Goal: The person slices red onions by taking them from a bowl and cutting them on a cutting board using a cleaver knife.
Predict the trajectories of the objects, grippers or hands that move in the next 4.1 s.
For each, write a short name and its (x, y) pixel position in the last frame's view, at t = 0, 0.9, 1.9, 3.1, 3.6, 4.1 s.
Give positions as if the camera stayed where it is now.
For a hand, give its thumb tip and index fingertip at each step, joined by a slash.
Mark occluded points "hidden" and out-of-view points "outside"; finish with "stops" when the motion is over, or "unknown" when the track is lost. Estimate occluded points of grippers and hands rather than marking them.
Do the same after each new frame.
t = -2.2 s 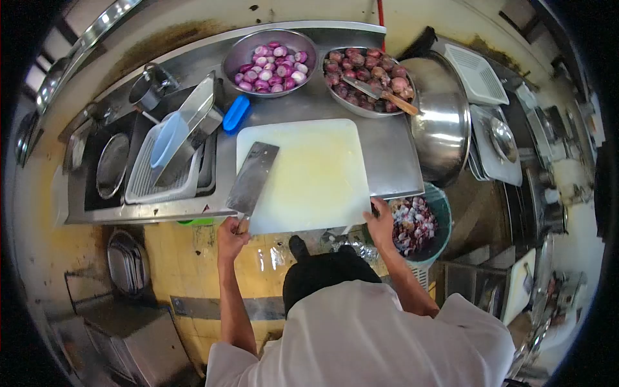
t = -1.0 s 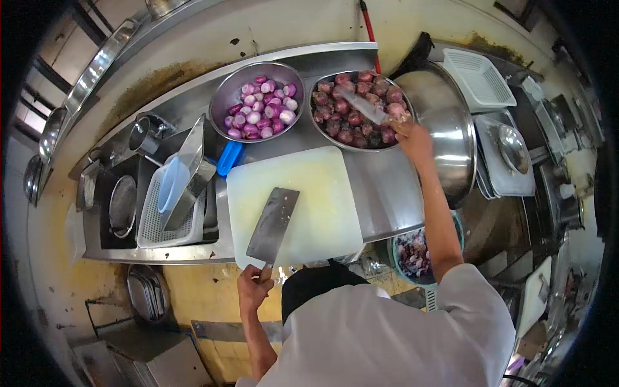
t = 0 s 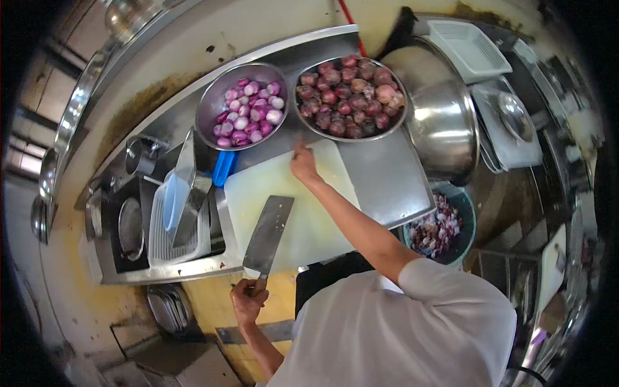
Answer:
steel cleaver: (268, 237) (257, 236) (296, 234) (293, 222) (298, 232) (301, 218)
pale red onion: (385, 93) (387, 90) (320, 221) (320, 219) (315, 218) (328, 220)
left hand: (266, 291)/(259, 286) (260, 285)/(257, 265) (281, 272)/(277, 275) (281, 260)/(278, 253) (278, 276)/(277, 269) (285, 253)/(283, 246)
right hand: (294, 154)/(298, 131) (385, 96)/(390, 80) (320, 225)/(317, 213) (322, 228)/(320, 213) (320, 226)/(317, 212) (329, 229)/(330, 212)

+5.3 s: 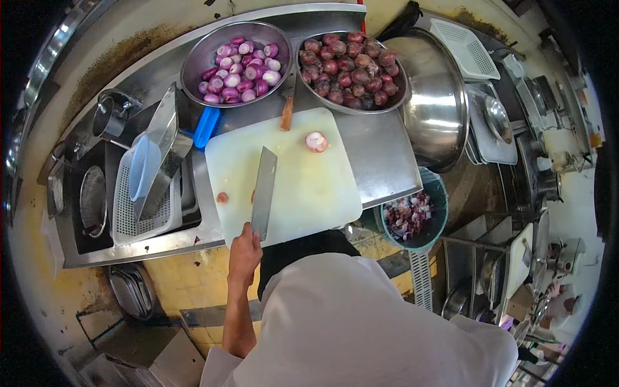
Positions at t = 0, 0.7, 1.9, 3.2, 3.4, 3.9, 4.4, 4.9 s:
steel cleaver: (263, 195) (256, 195) (297, 211) (314, 205) (324, 189) (257, 193) (266, 195) (266, 191)
red onion: hidden (374, 88) (317, 202) (326, 200) (325, 203) (326, 163) (326, 157) (326, 157)
red onion: hidden hidden hidden hidden hidden hidden (374, 82) (322, 186)
left hand: (257, 234)/(253, 233) (254, 235)/(251, 237) (272, 260)/(269, 254) (286, 251)/(282, 248) (301, 229)/(297, 225) (248, 232)/(244, 234) (260, 237)/(257, 237) (260, 231)/(257, 231)
right hand: (389, 280)/(388, 283) (365, 92)/(369, 76) (313, 210)/(316, 193) (327, 208)/(328, 193) (327, 211)/(329, 196) (325, 172)/(333, 160) (368, 86)/(379, 77) (321, 195)/(324, 177)

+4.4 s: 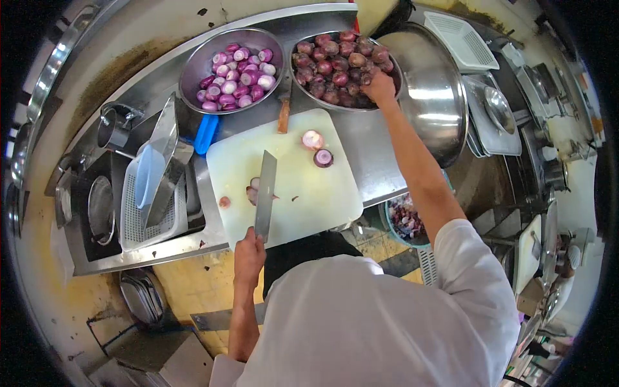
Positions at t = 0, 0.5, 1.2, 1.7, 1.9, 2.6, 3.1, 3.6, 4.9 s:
steel cleaver: (265, 197) (265, 193) (304, 213) (312, 193) (301, 202) (320, 203) (290, 207) (271, 203) (280, 213)
red onion: (368, 79) (320, 185) (321, 203) (330, 206) (334, 196) (331, 199) (339, 195) (329, 170) (329, 170)
left hand: (261, 238)/(258, 239) (261, 233)/(257, 232) (276, 264)/(274, 251) (285, 231)/(285, 226) (279, 236)/(276, 231) (289, 249)/(288, 244) (271, 247)/(269, 242) (263, 244)/(260, 246) (267, 263)/(262, 257)
right hand: (363, 84)/(373, 74) (318, 194)/(320, 177) (323, 210)/(323, 193) (329, 215)/(337, 201) (332, 206)/(338, 187) (333, 206)/(333, 191) (339, 207)/(347, 194) (352, 118)/(356, 106) (300, 208)/(298, 190)

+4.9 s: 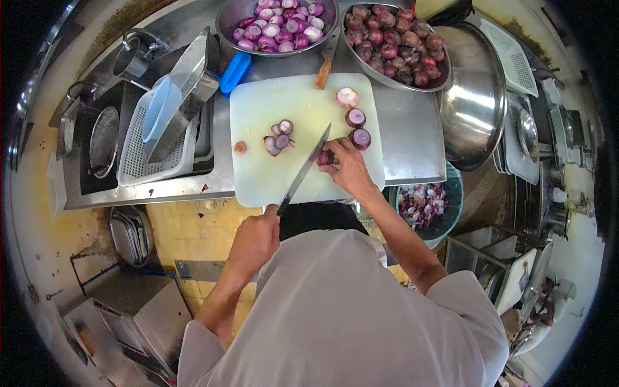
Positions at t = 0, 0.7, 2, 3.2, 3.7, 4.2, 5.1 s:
steel cleaver: (304, 169) (289, 159) (311, 166) (275, 150) (277, 154) (286, 154) (286, 154)
red onion: (325, 158) (333, 158) (352, 169) (364, 159) stops
red onion: hidden hidden hidden (392, 36) (384, 30) (314, 148) (319, 152)
left hand: (278, 221)/(273, 214) (272, 199)/(268, 196) (288, 205)/(284, 199) (262, 193)/(260, 194) (267, 195)/(263, 200) (269, 200)/(266, 195) (271, 192)/(268, 188)
right hand: (323, 169)/(326, 150) (329, 173)/(337, 156) (353, 179)/(362, 167) (390, 34)/(390, 24) (363, 32)/(368, 16) (314, 158)/(314, 140) (320, 162)/(324, 144)

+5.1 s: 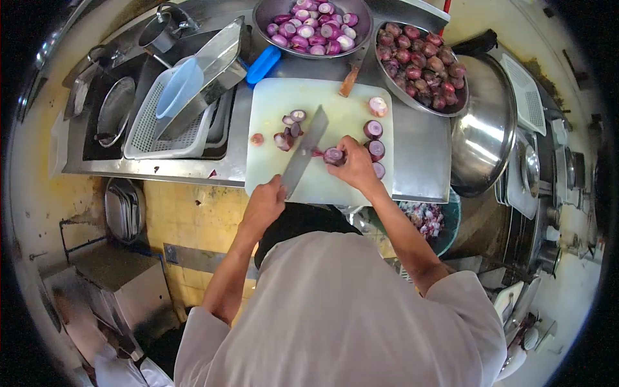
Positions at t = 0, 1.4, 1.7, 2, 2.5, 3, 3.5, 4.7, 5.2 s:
steel cleaver: (304, 153) (321, 152) (292, 145) (293, 146) (305, 162) (299, 152) (315, 147) (315, 161) (300, 152)
red onion: (334, 157) (340, 163) (343, 121) (351, 111) stops
red onion: hidden hidden hidden (418, 72) (418, 72) (324, 147) (326, 152) (336, 147) (347, 144)
left hand: (283, 188)/(280, 183) (296, 187)/(292, 184) (278, 182)/(274, 183) (279, 184)/(275, 185) (282, 197)/(277, 199) (274, 194)/(271, 192) (291, 193)/(290, 186) (287, 212)/(284, 208) (281, 188)/(276, 185)
right hand: (335, 166)/(341, 150) (341, 175)/(346, 158) (344, 133)/(350, 118) (413, 71)/(421, 63) (412, 75)/(419, 62) (324, 157)/(326, 139) (323, 160)/(325, 144) (332, 158)/(336, 143) (343, 156)/(352, 139)

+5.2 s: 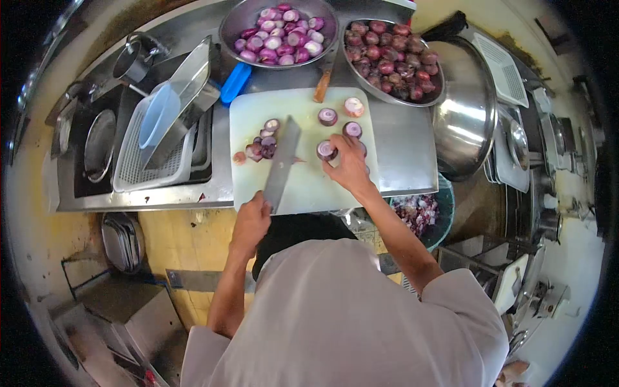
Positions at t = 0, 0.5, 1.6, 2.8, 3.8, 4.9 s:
steel cleaver: (281, 165) (274, 163) (274, 164) (268, 165) (294, 160) (288, 168)
red onion: (327, 150) (333, 137) stops
red onion: hidden (397, 70) (298, 162) (300, 161) (304, 168) (343, 122)
left hand: (268, 203)/(264, 201) (265, 204)/(260, 200) (261, 209)/(257, 205) (259, 205)/(256, 203) (281, 208)/(278, 204) (276, 210)/(271, 207)
right hand: (325, 163)/(331, 145) (386, 69)/(395, 64) (299, 172)/(299, 154) (297, 171)/(302, 154) (303, 174)/(305, 160) (392, 65)/(393, 49)

